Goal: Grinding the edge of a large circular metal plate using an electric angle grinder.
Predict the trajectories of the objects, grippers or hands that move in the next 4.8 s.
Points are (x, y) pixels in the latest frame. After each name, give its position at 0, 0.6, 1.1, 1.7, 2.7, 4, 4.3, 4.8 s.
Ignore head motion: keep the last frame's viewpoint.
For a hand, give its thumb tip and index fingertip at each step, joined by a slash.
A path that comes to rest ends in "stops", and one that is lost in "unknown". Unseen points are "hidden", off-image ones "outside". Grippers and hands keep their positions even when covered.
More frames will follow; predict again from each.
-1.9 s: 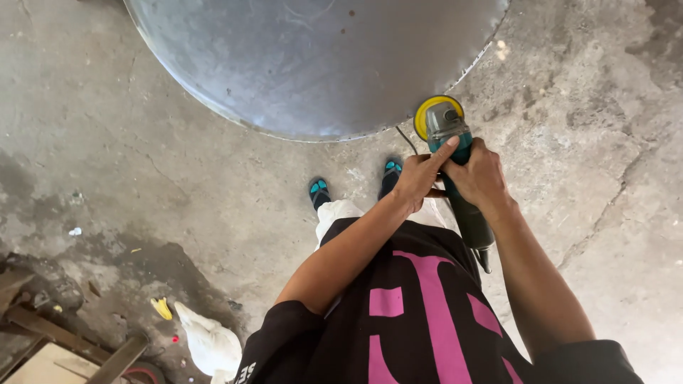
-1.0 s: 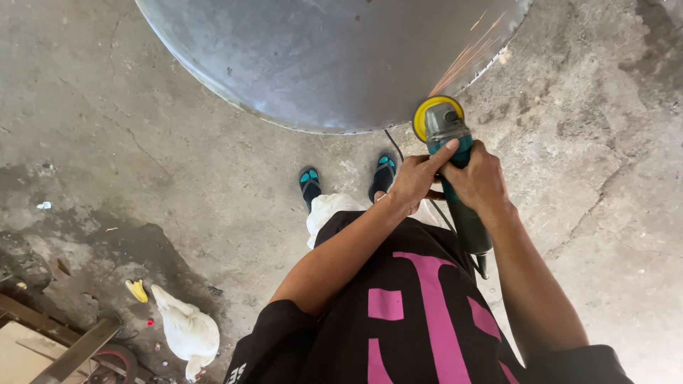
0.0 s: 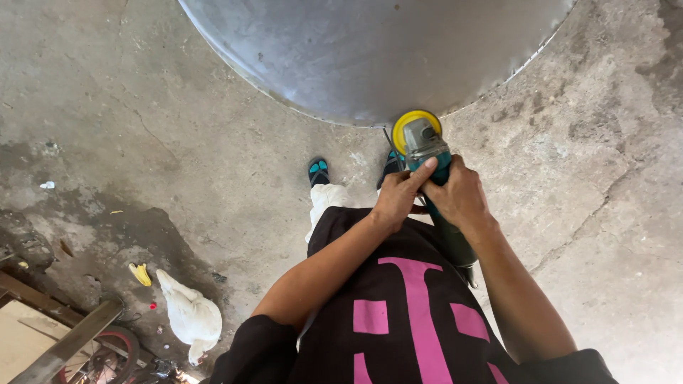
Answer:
teal angle grinder with yellow disc: (438, 180) (461, 172) (436, 176) (426, 178) (402, 178) (419, 184) (413, 181) (385, 178)
left hand: (429, 162)/(433, 180) (457, 155)/(457, 173) (426, 160)/(432, 175) (415, 162)/(421, 178) (387, 163)/(400, 178) (409, 161)/(417, 182) (401, 160)/(410, 178) (367, 158)/(383, 175)
right hand: (421, 174)/(445, 167) (446, 168)/(470, 161) (421, 172)/(445, 164) (411, 174)/(435, 167) (384, 175)/(412, 167) (404, 176)/(434, 169) (395, 173)/(427, 169) (365, 170)/(399, 166)

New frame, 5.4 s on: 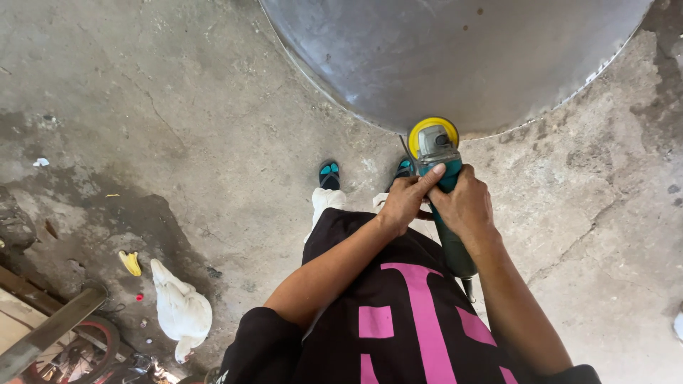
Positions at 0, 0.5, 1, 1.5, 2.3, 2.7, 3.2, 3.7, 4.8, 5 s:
teal angle grinder with yellow disc: (446, 189) (474, 197) (441, 187) (391, 161) (454, 198) (438, 189) (394, 159) (378, 149) (380, 161) (399, 176)
left hand: (438, 168)/(439, 185) (466, 171)/(465, 191) (424, 166)/(434, 180) (365, 140)/(388, 158) (443, 169)/(446, 192) (422, 160)/(432, 182) (365, 134)/(389, 155) (346, 124)/(377, 148) (351, 133)/(377, 157) (374, 149)/(393, 168)
right hand: (427, 181)/(456, 179) (454, 189)/(485, 187) (420, 182)/(449, 177) (366, 160)/(396, 145) (439, 190)/(467, 186) (419, 182)/(450, 174) (369, 156)/(402, 143) (355, 146)/(387, 134) (355, 155)/(389, 146) (376, 168)/(409, 161)

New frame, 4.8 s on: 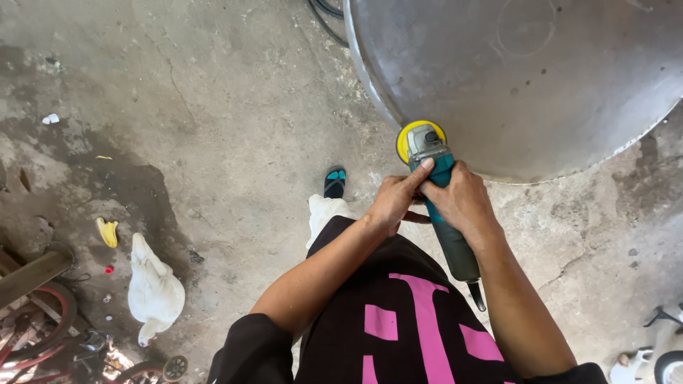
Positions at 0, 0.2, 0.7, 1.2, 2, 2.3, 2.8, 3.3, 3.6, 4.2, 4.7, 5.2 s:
teal angle grinder with yellow disc: (441, 191) (454, 208) (513, 248) (511, 237) (405, 171) (409, 174) (388, 130) (406, 172) (390, 130) (383, 123) (407, 184) (416, 192)
left hand: (426, 161)/(433, 186) (444, 180)/(445, 199) (527, 224)/(504, 241) (519, 216)/(496, 233) (405, 135)/(394, 166) (406, 138)/(400, 168) (382, 90)/(378, 134) (404, 136)/(395, 171) (384, 89)/(379, 132) (376, 81)/(375, 126) (410, 149)/(398, 177) (421, 159)/(403, 183)
right hand: (419, 181)/(448, 178) (434, 197)/(461, 195) (504, 235)/(521, 240) (500, 224)/(518, 228) (393, 148)/(414, 163) (394, 154)/(420, 168) (370, 105)/(397, 124) (391, 155)/(416, 169) (373, 109)/(401, 122) (365, 105)/(393, 119) (397, 165)/(417, 181) (406, 174)/(426, 188)

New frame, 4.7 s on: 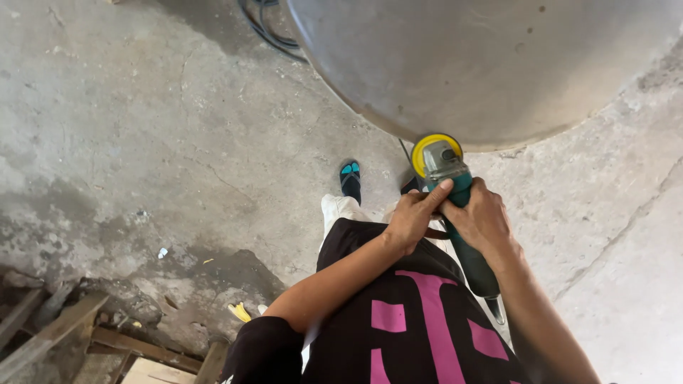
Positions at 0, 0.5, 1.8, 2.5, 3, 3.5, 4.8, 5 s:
teal angle grinder with yellow disc: (459, 206) (472, 205) (470, 202) (428, 184) (500, 217) (508, 213) (643, 182) (661, 176)
left hand: (446, 182)/(448, 198) (461, 183)/(455, 198) (452, 177)/(460, 195) (410, 161)/(421, 181) (501, 188)/(489, 209) (514, 193)/(497, 208) (646, 165)/(624, 187) (675, 152)/(643, 173)
right hand: (441, 195)/(467, 193) (454, 196)/(479, 193) (447, 191)/(479, 191) (406, 174)/(437, 168) (486, 203)/(512, 205) (490, 209)/(514, 205) (632, 182)/(633, 176) (644, 173)/(640, 169)

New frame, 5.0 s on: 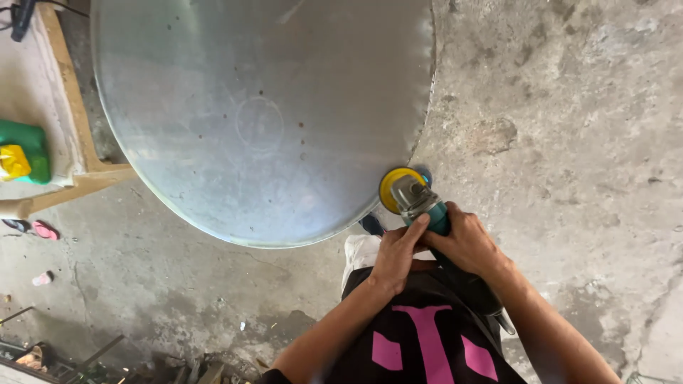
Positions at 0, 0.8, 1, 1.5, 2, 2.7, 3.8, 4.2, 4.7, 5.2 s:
teal angle grinder with yellow disc: (444, 229) (434, 222) (406, 258) (397, 271) (439, 205) (427, 221) (448, 176) (451, 176) (454, 172) (444, 192)
left hand: (420, 218)/(433, 228) (419, 202)/(427, 217) (392, 243)/(401, 254) (380, 256)/(392, 265) (425, 180)/(432, 201) (416, 193)/(422, 213) (432, 150)/(437, 169) (438, 150)/(438, 171) (440, 148)/(441, 170) (431, 170)/(434, 191)
right hand: (422, 234)/(444, 218) (417, 215)/(433, 199) (391, 252)/(412, 238) (381, 267)/(404, 257) (421, 198)/(442, 190) (413, 211)/(431, 202) (429, 173)/(450, 170) (433, 170)/(448, 155) (431, 166)/(452, 165) (424, 185)/(443, 184)

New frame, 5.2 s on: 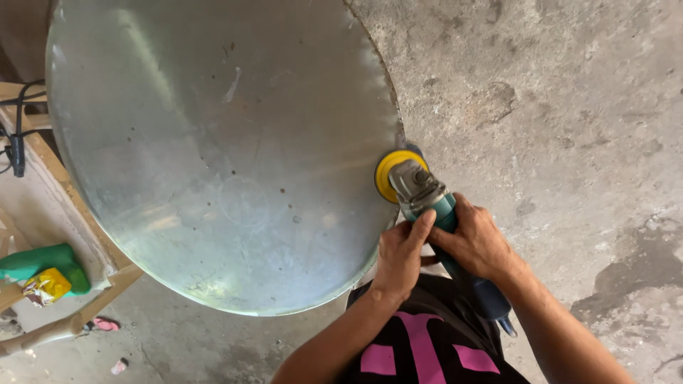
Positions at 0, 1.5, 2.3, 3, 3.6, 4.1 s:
teal angle grinder with yellow disc: (449, 227) (429, 289) (439, 268) (444, 266) (409, 324) (413, 328)
left hand: (426, 214)/(438, 227) (409, 281)/(414, 293) (424, 258)/(422, 274) (426, 258)/(430, 267) (393, 321)/(400, 322) (395, 322)/(402, 328)
right hand: (425, 227)/(446, 213) (408, 288)/(425, 267) (418, 264)/(436, 248) (423, 266)/(439, 246) (394, 319)/(410, 298) (394, 322)/(412, 301)

